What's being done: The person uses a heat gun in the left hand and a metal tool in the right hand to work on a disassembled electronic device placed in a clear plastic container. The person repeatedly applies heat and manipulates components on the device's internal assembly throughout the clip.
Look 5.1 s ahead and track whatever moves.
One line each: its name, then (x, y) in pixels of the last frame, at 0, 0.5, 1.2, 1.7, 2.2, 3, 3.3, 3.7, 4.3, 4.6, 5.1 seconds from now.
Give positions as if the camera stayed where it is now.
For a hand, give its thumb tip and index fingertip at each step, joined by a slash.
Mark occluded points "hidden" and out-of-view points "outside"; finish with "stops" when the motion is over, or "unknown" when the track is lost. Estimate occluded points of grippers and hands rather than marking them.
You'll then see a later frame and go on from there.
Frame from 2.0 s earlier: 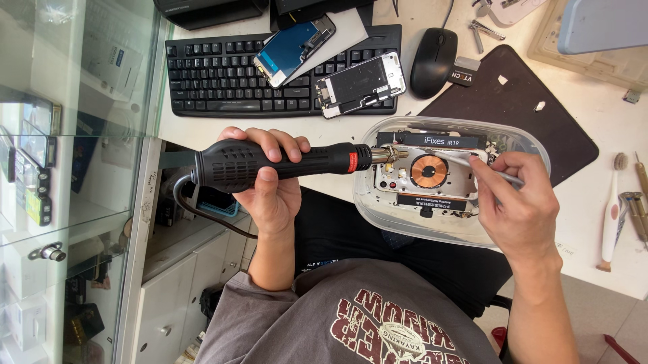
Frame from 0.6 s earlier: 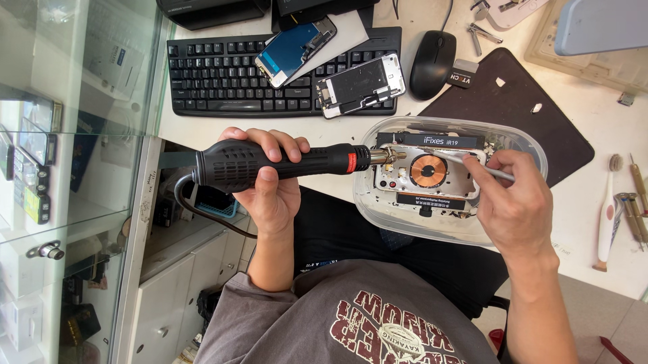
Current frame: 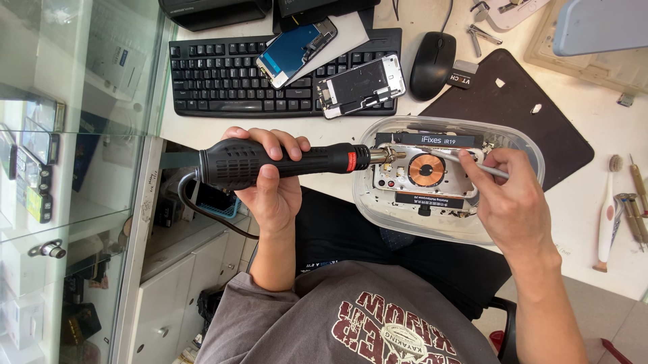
right hand: (483, 174)/(460, 153) (477, 169)/(473, 160) (471, 171)/(465, 162) (474, 176)/(460, 159) (470, 176)/(458, 161) (468, 173)/(456, 159) (470, 173)/(457, 159) (462, 173)/(460, 163) (467, 173)/(459, 161) (474, 170)/(458, 159) (477, 162)/(459, 148)

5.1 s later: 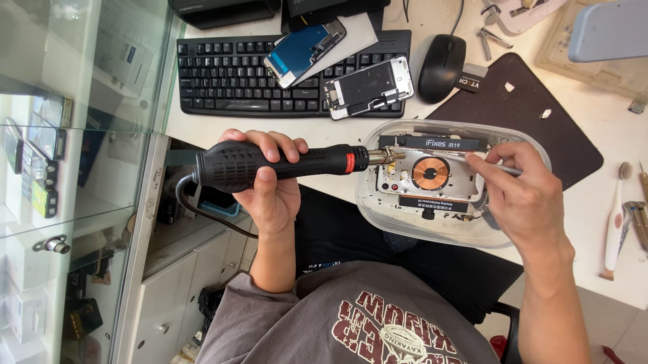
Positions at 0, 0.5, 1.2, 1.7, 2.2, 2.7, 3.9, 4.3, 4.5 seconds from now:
thin metal scraper tool: (470, 160) (470, 162) (459, 166) (456, 166) (452, 167) (453, 166) (449, 164) (445, 163) (441, 162)
left hand: (269, 170)/(241, 136) (269, 170)/(244, 138) (269, 170)/(243, 138) (269, 171)/(243, 138) (267, 171)/(240, 138) (268, 170)/(242, 138) (259, 172)/(232, 142) stops
right hand: (485, 168)/(468, 154) (485, 170)/(467, 155) (481, 175)/(461, 162) (483, 177)/(455, 160) (481, 180)/(451, 159) (479, 184)/(451, 159) (477, 180)/(451, 158) (478, 180)/(446, 157) (470, 182)/(446, 157)

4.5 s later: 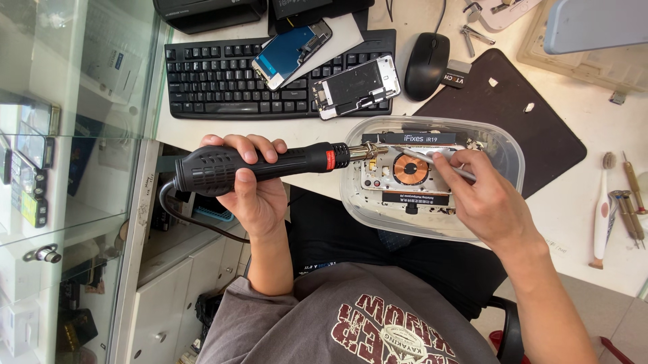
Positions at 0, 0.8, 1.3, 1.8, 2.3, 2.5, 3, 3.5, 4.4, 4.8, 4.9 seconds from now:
thin metal scraper tool: (432, 161) (446, 164) (449, 164) (448, 164) (446, 163) (445, 161) stops
right hand: (462, 179)/(436, 156) (459, 173)/(450, 157) (463, 174)/(453, 157) (463, 174)/(451, 157) (461, 175)/(449, 158) (463, 175)/(449, 158) (464, 165)/(443, 149) (467, 162)/(438, 148) (453, 166)/(456, 158) (456, 165)/(449, 157) (455, 166)/(448, 158)

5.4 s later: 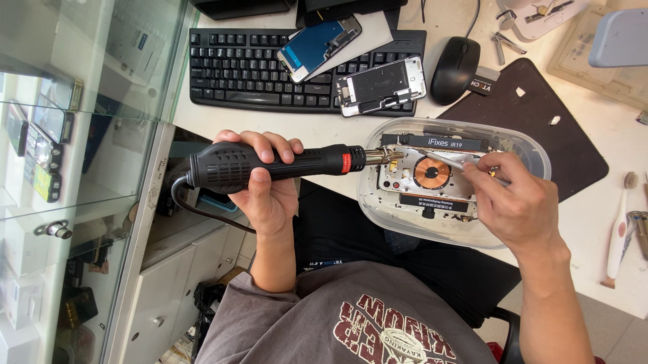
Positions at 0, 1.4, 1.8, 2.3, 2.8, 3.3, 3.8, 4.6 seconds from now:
thin metal scraper tool: (462, 168) (456, 165) (457, 165) (453, 164) (452, 163) (450, 160) (445, 161) (441, 160)
right hand: (474, 173)/(465, 168) (474, 172)/(458, 162) (473, 171)/(460, 163) (472, 168)/(454, 162) (470, 167)/(451, 160) (480, 173)/(453, 156) (473, 174)/(447, 158) (467, 169)/(441, 155)

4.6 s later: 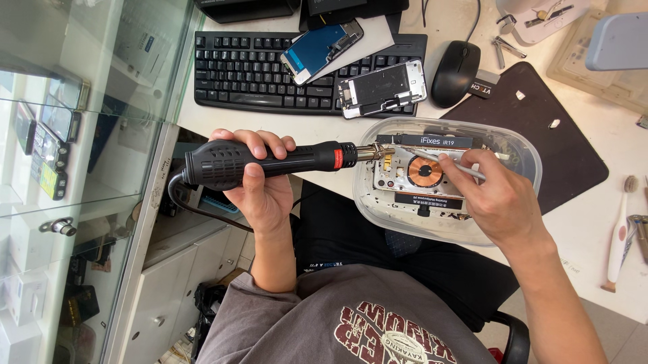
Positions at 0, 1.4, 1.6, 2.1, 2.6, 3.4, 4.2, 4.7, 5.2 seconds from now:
left hand: (255, 167)/(231, 139) (253, 167)/(228, 139) (249, 169)/(226, 141) (247, 168)/(222, 141) (252, 169)/(227, 140) (248, 170)/(226, 142) (247, 172)/(222, 142) stops
right hand: (467, 171)/(441, 157) (454, 175)/(444, 163) (453, 172)/(442, 159) (456, 173)/(452, 162) (456, 173)/(453, 162) (455, 173)/(451, 163) (455, 172)/(450, 161) (464, 171)/(452, 158) (471, 171)/(454, 160)

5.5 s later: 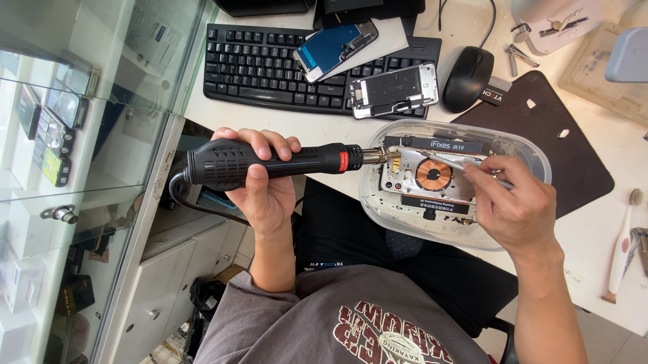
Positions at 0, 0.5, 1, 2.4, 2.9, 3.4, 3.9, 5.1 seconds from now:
thin metal scraper tool: (463, 168) (464, 169) (464, 168) (454, 167) (452, 167) (447, 164) stops
right hand: (482, 177)/(467, 165) (481, 176)/(469, 165) (484, 176)/(466, 168) (474, 177)/(455, 164) (474, 176)/(452, 164) (469, 171)/(446, 160) stops

